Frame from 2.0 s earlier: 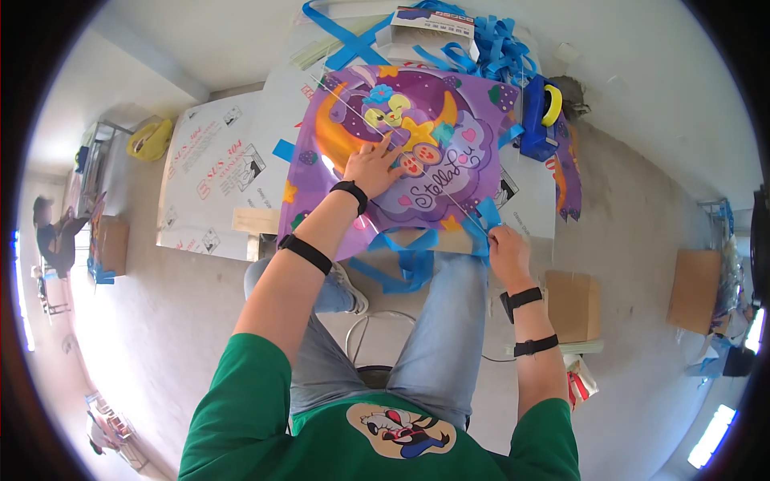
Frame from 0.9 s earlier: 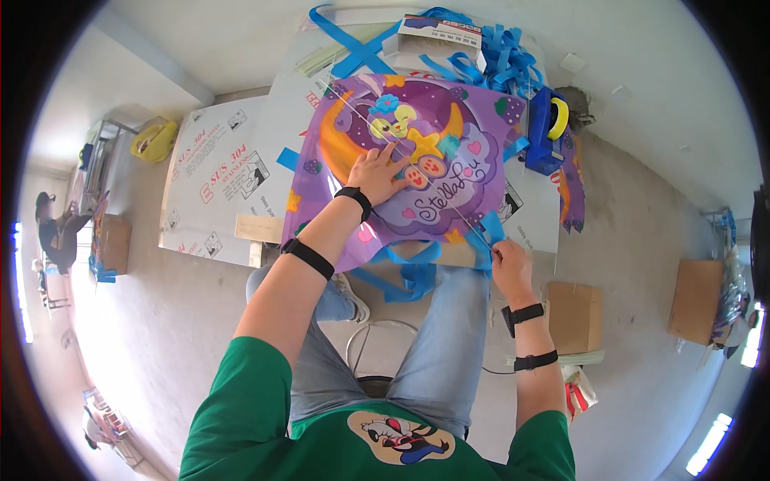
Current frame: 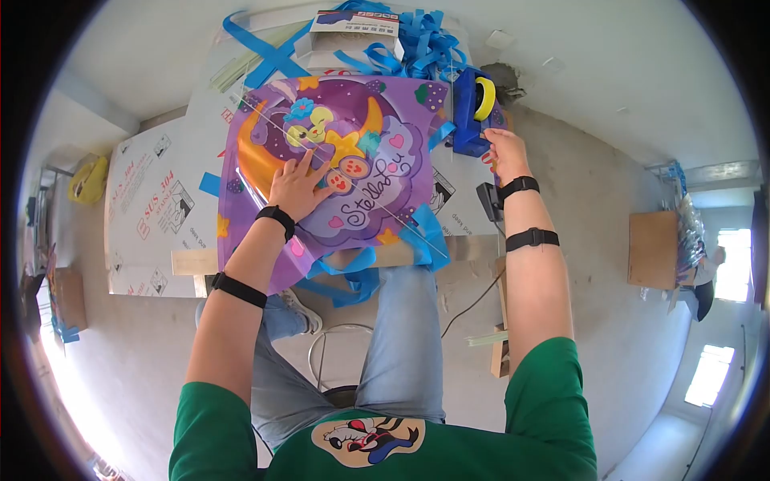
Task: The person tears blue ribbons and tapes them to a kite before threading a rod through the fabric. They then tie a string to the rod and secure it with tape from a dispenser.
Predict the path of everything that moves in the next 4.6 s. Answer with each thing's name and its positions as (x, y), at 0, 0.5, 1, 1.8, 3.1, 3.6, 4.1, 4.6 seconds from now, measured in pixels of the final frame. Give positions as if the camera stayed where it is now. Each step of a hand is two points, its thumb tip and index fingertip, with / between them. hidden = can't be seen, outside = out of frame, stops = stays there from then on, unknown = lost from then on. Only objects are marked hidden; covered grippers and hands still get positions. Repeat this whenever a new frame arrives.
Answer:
purple cartoon kite with blue tails: (334, 162) (333, 163) (328, 166) (305, 169) (302, 168) (304, 167) (304, 163) (310, 168)
left hand: (331, 190)/(328, 163) (330, 190)/(327, 163) (330, 189)/(326, 164) (326, 188)/(322, 163) (325, 189)/(322, 163) (325, 188)/(322, 163) (326, 190)/(323, 164) (279, 232)/(270, 207)
right hand: (485, 131)/(484, 132) (489, 138)/(491, 140) (479, 158)/(481, 158) (312, 142)/(305, 141) (308, 147)/(301, 135) (311, 148)/(321, 127) (308, 149)/(322, 131) (376, 188)/(376, 181)

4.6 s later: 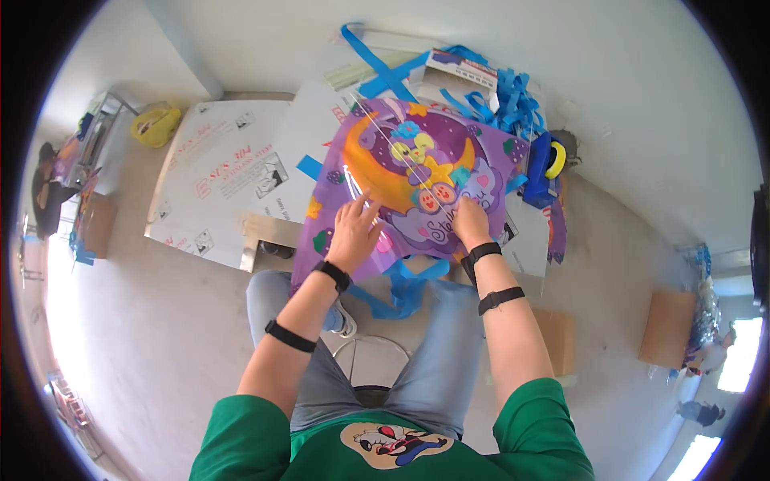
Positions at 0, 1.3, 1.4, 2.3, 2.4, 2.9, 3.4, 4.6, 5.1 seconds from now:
purple cartoon kite with blue tails: (415, 180) (417, 188) (423, 191) (391, 206) (347, 221) (531, 334) (626, 396) (667, 277) (362, 388)
left hand: (378, 225)/(379, 201) (368, 266)/(365, 246) (374, 257)/(373, 238) (350, 101)/(361, 65) outside (654, 381)/(602, 335) (222, 180)/(217, 139) (281, 379)/(289, 362) (178, 256)/(204, 224)
right hand: (460, 214)/(461, 209) (502, 170)/(509, 175) (509, 165)/(516, 170) (606, 389)/(608, 373) (601, 389)/(607, 372) (503, 394)/(609, 366) (701, 416)/(700, 380) (683, 248)/(678, 238) (541, 377)/(536, 372)

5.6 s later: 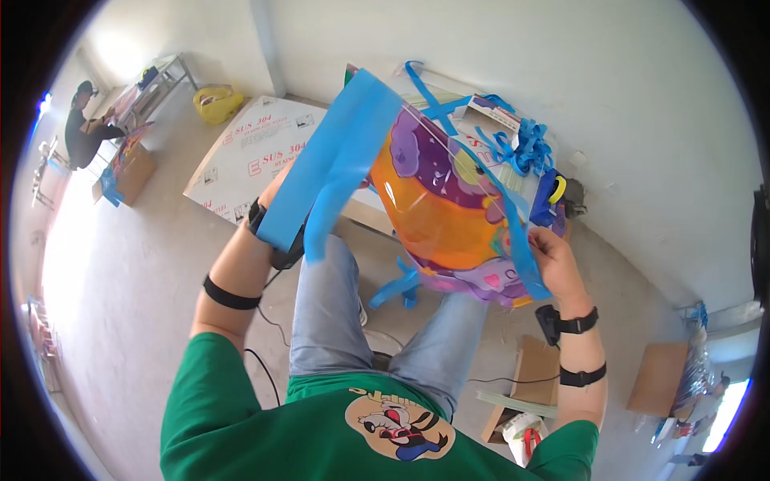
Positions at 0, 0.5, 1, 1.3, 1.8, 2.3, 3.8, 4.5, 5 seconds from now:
purple cartoon kite with blue tails: (439, 204) (309, 173) (260, 133) (244, 136) (259, 103) (263, 158) (267, 164) stops
bunch of blue ribbons: (412, 196) (412, 196) (412, 196) (412, 196) (412, 196) (412, 196) (423, 211) (426, 131) (429, 99)
left hand: (339, 153)/(367, 134) (259, 153)/(268, 148) (271, 144)/(266, 141) (232, 138)/(230, 130) (243, 111)/(247, 101) (273, 167)/(269, 153) (428, 241)/(435, 217) (437, 119)/(433, 111) unknown
right hand: (524, 243)/(520, 240) (359, 192)/(361, 190) (270, 162)/(268, 155) (325, 157)/(325, 149) (416, 192)/(416, 188) (410, 194)/(413, 187) (478, 258)/(482, 255) (487, 299)/(486, 296) unknown

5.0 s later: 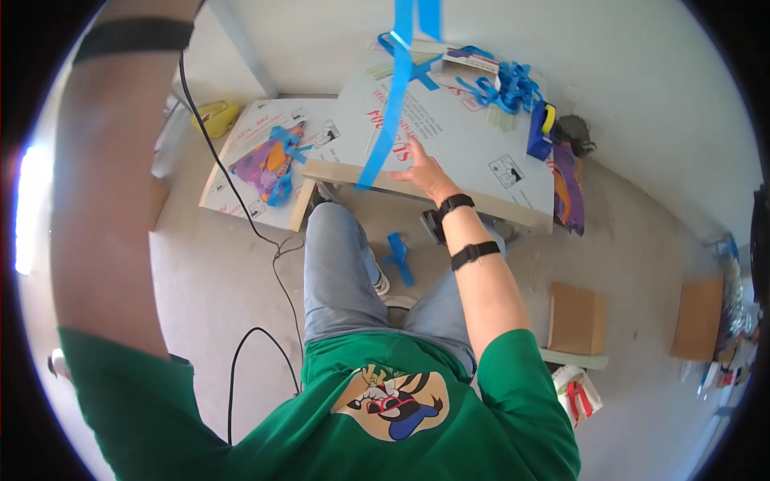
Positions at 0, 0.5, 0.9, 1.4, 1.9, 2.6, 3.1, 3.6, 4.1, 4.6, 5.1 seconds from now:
bunch of blue ribbons: (379, 51) (364, 13) (409, 135) (400, 137) (421, 8) hidden hidden hidden (434, 49) stops
short blue ribbon piece: (398, 257) (398, 257) (398, 257) (398, 257) (398, 257) (398, 257) (402, 262) (410, 254) (423, 243) (423, 0) hidden

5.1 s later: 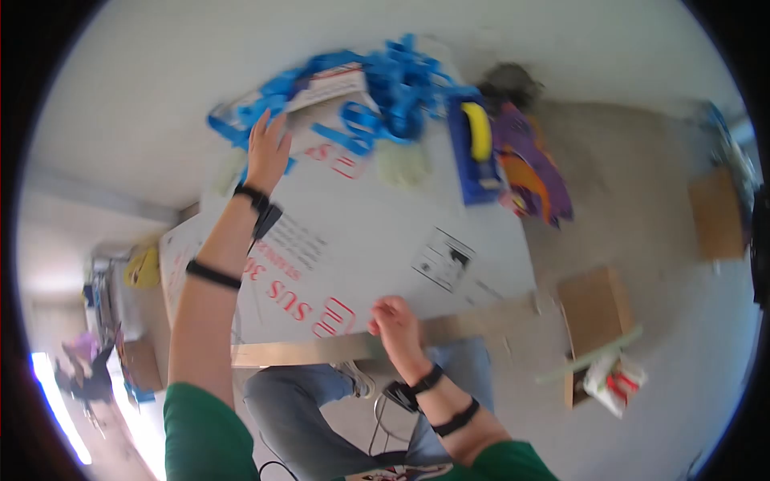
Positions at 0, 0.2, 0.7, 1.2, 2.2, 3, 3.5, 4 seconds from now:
purple printed kite sheet: (529, 166) (529, 166) (529, 166) (527, 168) (523, 173) (519, 172) (524, 186) (541, 236)
left hand: (291, 139)/(287, 117) (370, 241)/(363, 204) (391, 263)/(376, 221) (392, 263)/(378, 220) (400, 263)/(380, 219) unknown
right hand: (375, 310)/(376, 306) (391, 309)/(392, 303) (566, 257)/(569, 255) (513, 208)/(514, 194) (510, 201)/(512, 196) (505, 210)/(504, 212) (512, 226)/(511, 225) (521, 280)/(519, 279)

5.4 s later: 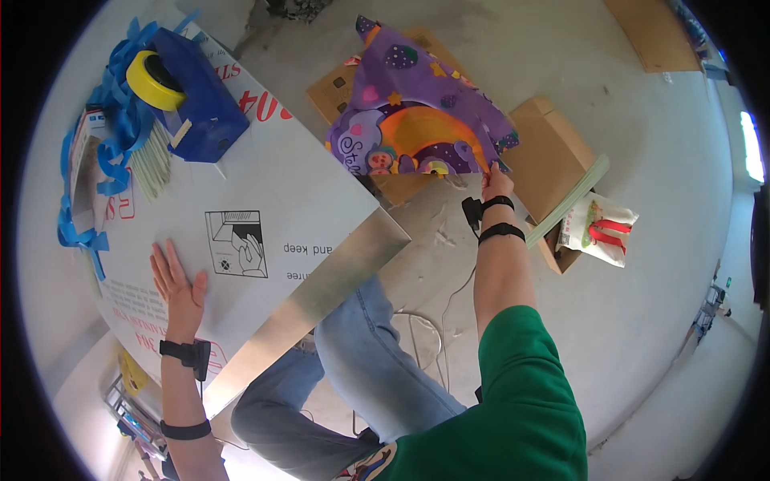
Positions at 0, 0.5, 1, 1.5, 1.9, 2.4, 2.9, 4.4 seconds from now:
purple printed kite sheet: (419, 118) (415, 113) (418, 113) (418, 106) (412, 127) (381, 458) outside outside
right hand: (493, 161)/(488, 167) (491, 159)/(491, 164) (498, 161)/(500, 168) (487, 121)/(489, 129) (472, 92)/(479, 97) outside outside unknown

